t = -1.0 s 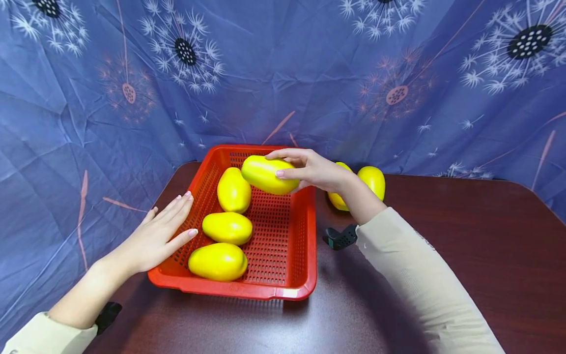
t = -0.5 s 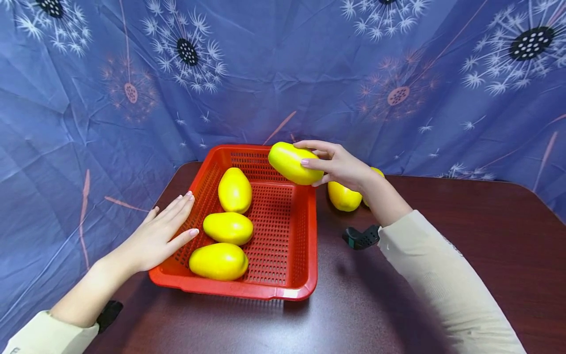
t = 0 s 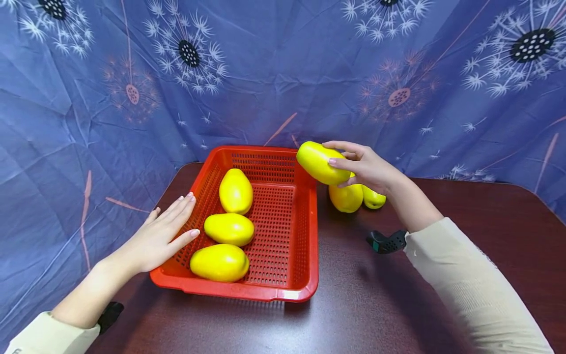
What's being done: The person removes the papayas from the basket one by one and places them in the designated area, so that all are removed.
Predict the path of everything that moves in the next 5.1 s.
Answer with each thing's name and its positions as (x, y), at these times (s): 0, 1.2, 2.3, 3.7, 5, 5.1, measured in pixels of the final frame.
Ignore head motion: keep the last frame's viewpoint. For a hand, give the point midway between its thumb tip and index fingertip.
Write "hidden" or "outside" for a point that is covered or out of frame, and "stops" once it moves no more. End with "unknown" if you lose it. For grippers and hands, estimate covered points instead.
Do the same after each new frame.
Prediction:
yellow papaya: (323, 163) (383, 168) (407, 176) (401, 187) stops
right hand: (332, 153) (393, 157) (417, 165) (410, 175) (414, 175) (417, 175)

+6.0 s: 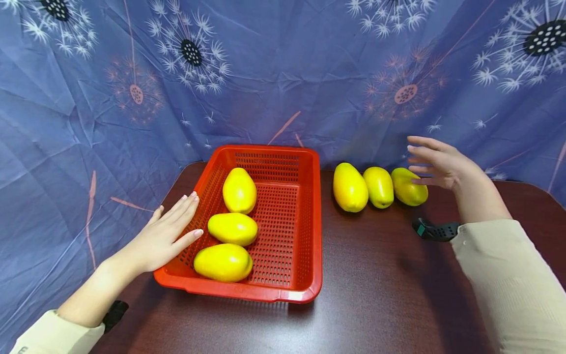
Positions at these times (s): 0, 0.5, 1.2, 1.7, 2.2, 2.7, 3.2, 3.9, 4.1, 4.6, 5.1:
right hand: (414, 140) (369, 131) (324, 134) (298, 136) (274, 148) (258, 157) (250, 168) (239, 178) (238, 179) (234, 179) (233, 180)

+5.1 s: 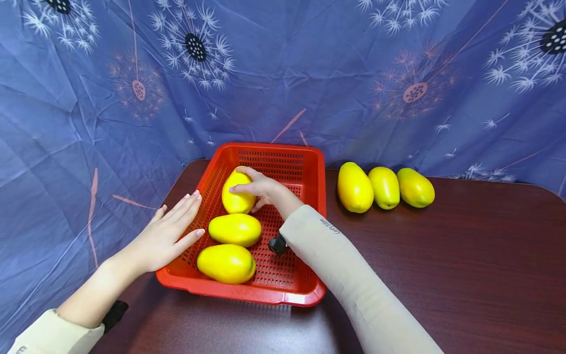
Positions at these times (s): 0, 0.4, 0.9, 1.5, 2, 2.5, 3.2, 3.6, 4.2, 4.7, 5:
yellow papaya: (238, 192) (238, 188) (234, 180) (238, 167) (253, 164) (271, 164) (295, 172) (310, 178) (331, 188) (344, 194) (352, 200)
right hand: (237, 179) (237, 174) (235, 164) (242, 149) (258, 145) (278, 145) (305, 153) (321, 159) (343, 169) (355, 176) (363, 185)

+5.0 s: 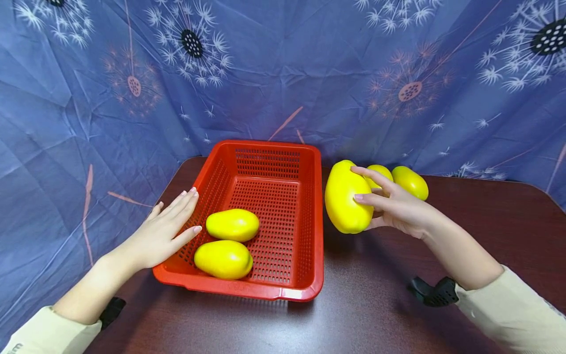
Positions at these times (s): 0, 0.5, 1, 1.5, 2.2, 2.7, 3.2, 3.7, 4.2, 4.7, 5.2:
yellow papaya: (348, 198) (353, 213) (357, 228) (358, 237) (357, 245) (358, 247) (363, 250) stops
right hand: (359, 182) (365, 198) (367, 212) (366, 222) (363, 231) (364, 231) (367, 232) (375, 224) (372, 186) (329, 170) (282, 166)

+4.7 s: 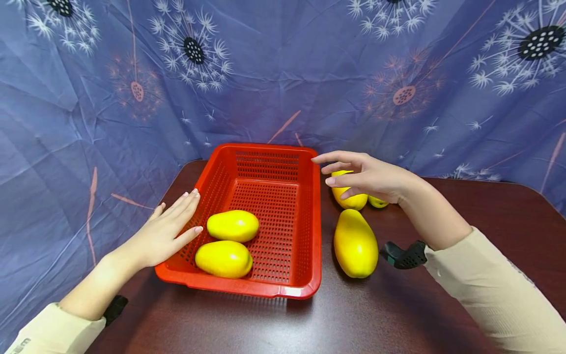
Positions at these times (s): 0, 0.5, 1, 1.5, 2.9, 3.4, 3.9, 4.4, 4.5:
right hand: (326, 171) (281, 167) (259, 172) (238, 183) (230, 221) stops

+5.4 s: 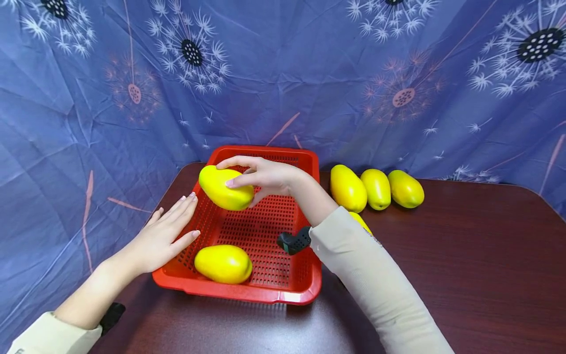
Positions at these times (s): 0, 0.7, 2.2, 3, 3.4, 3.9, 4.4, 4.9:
yellow papaya: (226, 188) (261, 170) (370, 187) (396, 206) (396, 220) (394, 230) stops
right hand: (227, 177) (266, 158) (385, 176) (411, 197) (411, 210) (405, 220) (399, 226) (400, 223)

